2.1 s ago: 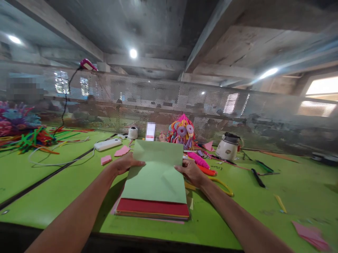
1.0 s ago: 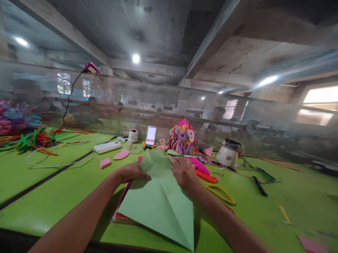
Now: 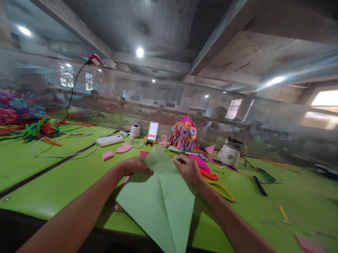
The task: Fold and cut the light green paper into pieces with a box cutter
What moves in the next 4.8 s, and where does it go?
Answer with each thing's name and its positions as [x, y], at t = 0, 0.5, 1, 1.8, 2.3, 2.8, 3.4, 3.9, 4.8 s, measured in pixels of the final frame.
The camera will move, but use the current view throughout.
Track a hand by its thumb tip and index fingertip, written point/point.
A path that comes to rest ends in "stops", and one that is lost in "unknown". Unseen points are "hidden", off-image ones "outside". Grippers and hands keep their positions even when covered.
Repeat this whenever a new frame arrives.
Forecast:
light green paper sheet: [161, 191] [176, 186] [161, 192] [153, 198] [163, 195] [159, 181] [162, 188] [165, 187] [167, 191]
left hand: [153, 175]/[154, 170] [161, 173]/[167, 152] [161, 215]/[162, 214] [147, 218]/[156, 214] [146, 203]/[147, 211] [159, 170]/[158, 173] [158, 173]/[156, 180] stops
right hand: [174, 159]/[173, 164] [181, 159]/[181, 163] [169, 163]/[170, 168] [157, 168]/[158, 171] [156, 169]/[157, 172] [156, 168]/[155, 165] [162, 169]/[161, 171] [164, 172]/[164, 176] [167, 175]/[167, 179]

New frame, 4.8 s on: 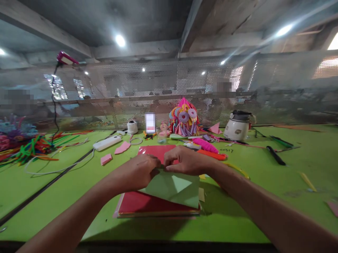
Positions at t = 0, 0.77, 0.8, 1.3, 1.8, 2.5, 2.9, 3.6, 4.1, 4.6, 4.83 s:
light green paper sheet: [170, 187] [165, 183] [164, 183] [163, 179] [164, 182] [162, 185] [162, 185] [161, 188] [158, 172] [164, 163] [164, 164]
left hand: [156, 171]/[157, 175] [156, 167]/[157, 170] [156, 166]/[157, 169] [154, 161]/[153, 164] [155, 164]/[155, 167] [154, 165]/[154, 167] [154, 167]/[156, 166] [154, 166]/[160, 169] [140, 143]/[143, 149] [153, 156]/[148, 141] [152, 154]/[148, 147]
right hand: [166, 170]/[167, 173] [170, 168]/[170, 169] [170, 167]/[170, 168] [168, 160]/[168, 162] [167, 161]/[167, 164] [165, 163]/[161, 166] [164, 164]/[160, 162] [161, 167]/[163, 173] [164, 155]/[168, 162] [168, 148]/[172, 156] [168, 149]/[171, 156]

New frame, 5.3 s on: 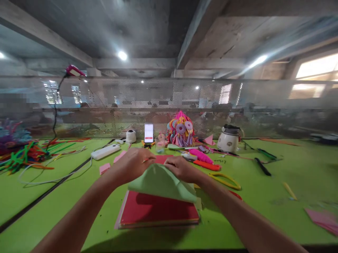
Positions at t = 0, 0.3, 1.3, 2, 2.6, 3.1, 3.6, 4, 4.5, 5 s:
light green paper sheet: [161, 183] [162, 185] [156, 192] [159, 189] [159, 189] [159, 189] [156, 187] [157, 188] stops
left hand: [156, 158]/[157, 161] [162, 165]/[159, 170] [157, 178]/[156, 179] [156, 178]/[155, 180] [156, 178]/[156, 179] [156, 178]/[156, 179] [157, 178]/[157, 179] stops
right hand: [165, 164]/[167, 171] [166, 164]/[165, 171] [158, 196]/[160, 193] [180, 172]/[181, 174] [185, 188]/[181, 177] [186, 190]/[181, 178] [164, 214]/[158, 195] [156, 229]/[156, 198] [157, 225]/[156, 197] [158, 229]/[157, 203]

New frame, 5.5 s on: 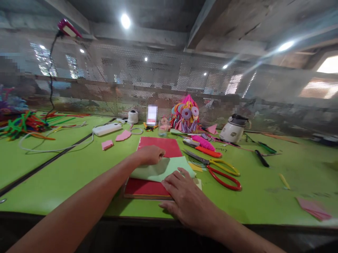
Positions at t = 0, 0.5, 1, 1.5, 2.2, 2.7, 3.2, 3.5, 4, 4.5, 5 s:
light green paper sheet: [161, 169] [162, 166] [161, 166] [160, 169] [160, 169] [159, 171] [160, 170] [162, 171] [162, 171] [167, 168] [169, 158]
left hand: [159, 158]/[160, 160] [158, 191]/[162, 190] [158, 199]/[165, 183] [160, 199]/[163, 181] [158, 198]/[159, 190] [137, 193]/[137, 186] [119, 185]/[123, 187] [149, 156]/[147, 154] [159, 162]/[152, 160] [159, 156]/[153, 158] [152, 124]/[150, 119]
right hand: [159, 205]/[161, 187] [164, 209]/[164, 191] [164, 208]/[161, 187] [187, 202]/[185, 181] [160, 208]/[159, 183] [164, 207]/[160, 182] [164, 207]/[160, 181] [164, 206]/[161, 182] [164, 211]/[161, 184] [195, 173]/[186, 167] [179, 148]/[189, 155]

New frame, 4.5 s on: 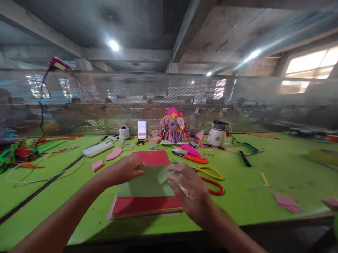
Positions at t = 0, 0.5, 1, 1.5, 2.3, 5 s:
light green paper sheet: [149, 182] [150, 172] [153, 154] [147, 152] [148, 159] [147, 183]
left hand: [144, 171]/[139, 174] [133, 142]/[133, 138] [148, 152]/[147, 153] [140, 152]/[142, 152] [127, 147]/[127, 145] [151, 165]/[149, 171]
right hand: [169, 184]/[162, 179] [160, 162]/[169, 167] [163, 152]/[172, 157] [163, 157]/[158, 155] [161, 158]/[159, 156] [193, 161]/[188, 159]

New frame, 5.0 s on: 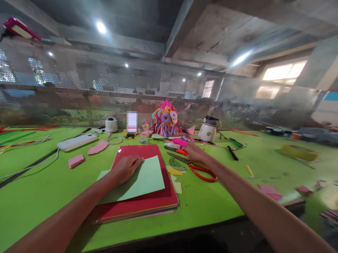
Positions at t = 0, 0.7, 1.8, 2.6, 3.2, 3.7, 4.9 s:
light green paper sheet: [137, 180] [131, 170] [137, 179] [131, 183] [130, 183] [140, 180] [139, 187]
orange and black box cutter: [180, 150] [194, 166] [202, 201] [184, 189] [185, 192] [193, 182] [189, 186]
left hand: [143, 159]/[140, 167] [135, 148]/[129, 159] [143, 157]/[138, 165] [142, 165]/[140, 168] [143, 166]/[141, 169] [149, 164]/[147, 165] [150, 179]/[152, 177]
right hand: [186, 155]/[181, 154] [204, 172]/[187, 157] [199, 198]/[186, 190] [181, 196]/[175, 187] [182, 198]/[176, 190] [189, 190]/[182, 181] [188, 192]/[181, 185]

